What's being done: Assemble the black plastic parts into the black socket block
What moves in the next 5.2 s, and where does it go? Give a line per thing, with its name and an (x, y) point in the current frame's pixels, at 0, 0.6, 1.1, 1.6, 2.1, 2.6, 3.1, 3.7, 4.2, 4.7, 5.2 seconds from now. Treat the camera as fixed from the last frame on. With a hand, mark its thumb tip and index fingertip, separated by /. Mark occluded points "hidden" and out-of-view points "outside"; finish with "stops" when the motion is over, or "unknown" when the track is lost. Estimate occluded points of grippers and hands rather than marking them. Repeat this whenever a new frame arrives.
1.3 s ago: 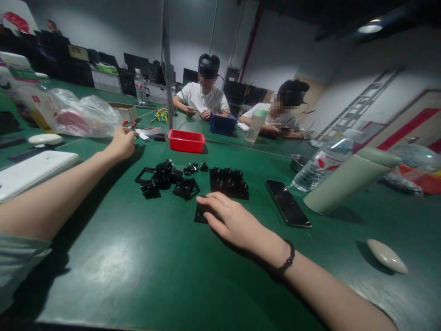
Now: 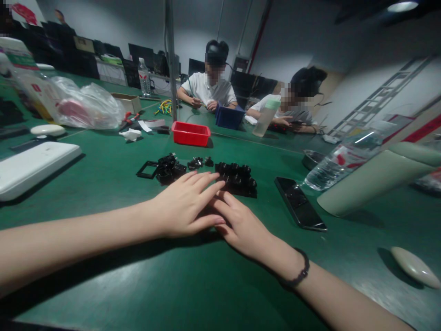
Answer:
left hand: (222, 217)/(223, 183) (213, 221)/(232, 193) (211, 211)/(226, 190) (210, 209)/(220, 193) (210, 208)/(222, 195) (210, 213)/(226, 199) (211, 217)/(226, 203) (211, 218)/(219, 196) (210, 221)/(213, 194) stops
right hand: (212, 218)/(201, 200) (210, 221)/(207, 200) (212, 219)/(211, 196) (211, 221)/(215, 198) (210, 222)/(212, 192) (211, 226)/(214, 191) (213, 223)/(214, 192) (214, 221)/(214, 192) (212, 221)/(213, 191) (213, 219)/(213, 191) (217, 214)/(216, 193)

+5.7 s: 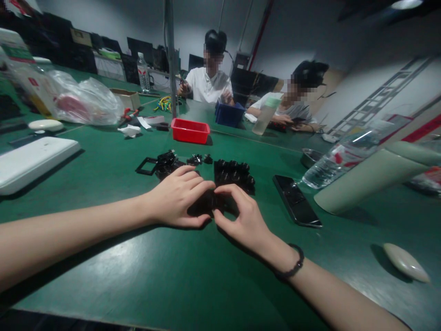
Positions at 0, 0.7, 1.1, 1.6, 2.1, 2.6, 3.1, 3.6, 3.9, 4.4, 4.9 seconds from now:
left hand: (209, 214)/(213, 189) (209, 210)/(214, 187) (210, 210)/(213, 188) (211, 210)/(214, 188) (211, 211)/(214, 188) (212, 214)/(215, 188) (211, 213)/(216, 188) (208, 209)/(220, 186) (208, 209)/(218, 183) stops

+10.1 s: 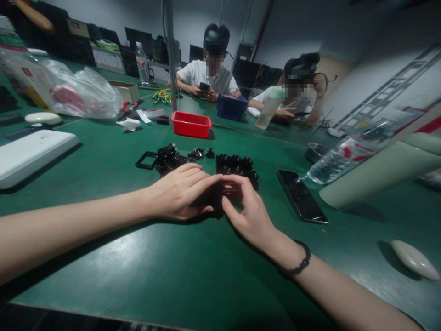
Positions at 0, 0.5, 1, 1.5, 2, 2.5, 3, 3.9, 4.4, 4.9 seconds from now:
black socket block: (216, 195) (216, 195) (217, 191) (219, 186) (220, 181) (220, 181) (218, 186) (216, 188) (215, 192) (215, 193)
left hand: (213, 207)/(223, 178) (211, 206)/(227, 178) (209, 199)/(221, 176) (209, 195)/(218, 170) (209, 192)/(219, 171) (208, 188)/(221, 170) (208, 187)/(215, 176) (207, 189)/(214, 179) (201, 183)/(210, 177) (193, 169)/(205, 165)
right hand: (224, 197)/(220, 179) (222, 197)/(219, 178) (222, 195)/(223, 175) (224, 191)/(227, 173) (222, 192)/(227, 173) (221, 194)/(227, 175) (221, 196)/(224, 178) (222, 194)/(224, 183) (226, 197)/(226, 194) (227, 198)/(224, 198)

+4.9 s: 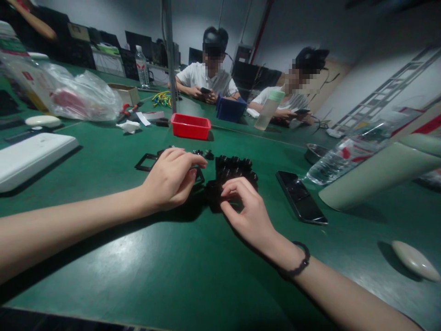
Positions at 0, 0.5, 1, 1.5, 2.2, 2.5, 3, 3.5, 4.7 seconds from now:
left hand: (192, 171)/(204, 167) (182, 143)/(188, 143) (189, 152)/(193, 156) (190, 154)/(194, 161) (189, 155)/(194, 162) (189, 155)/(193, 161) (190, 155)/(193, 160) (190, 154)/(193, 158) (190, 151)/(193, 151)
right hand: (226, 200)/(223, 199) (224, 201)/(221, 201) (225, 206)/(219, 205) stops

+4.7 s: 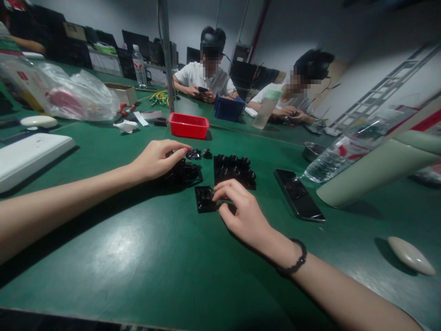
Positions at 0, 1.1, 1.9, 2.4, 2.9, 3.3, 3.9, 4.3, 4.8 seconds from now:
small black plastic part: (172, 154) (177, 162) (186, 169) (203, 176) (202, 176) (201, 177) (202, 176) (202, 177) (204, 183)
left hand: (188, 150)/(191, 151) (196, 167)/(197, 155) (199, 173)/(202, 164) (199, 177)/(207, 171) (197, 176)/(206, 172) (198, 177)/(204, 175) (198, 178)/(204, 173) (201, 181)/(208, 169) (203, 187)/(207, 175)
right hand: (226, 204)/(215, 205) (224, 203)/(216, 201) (216, 201)/(210, 196) stops

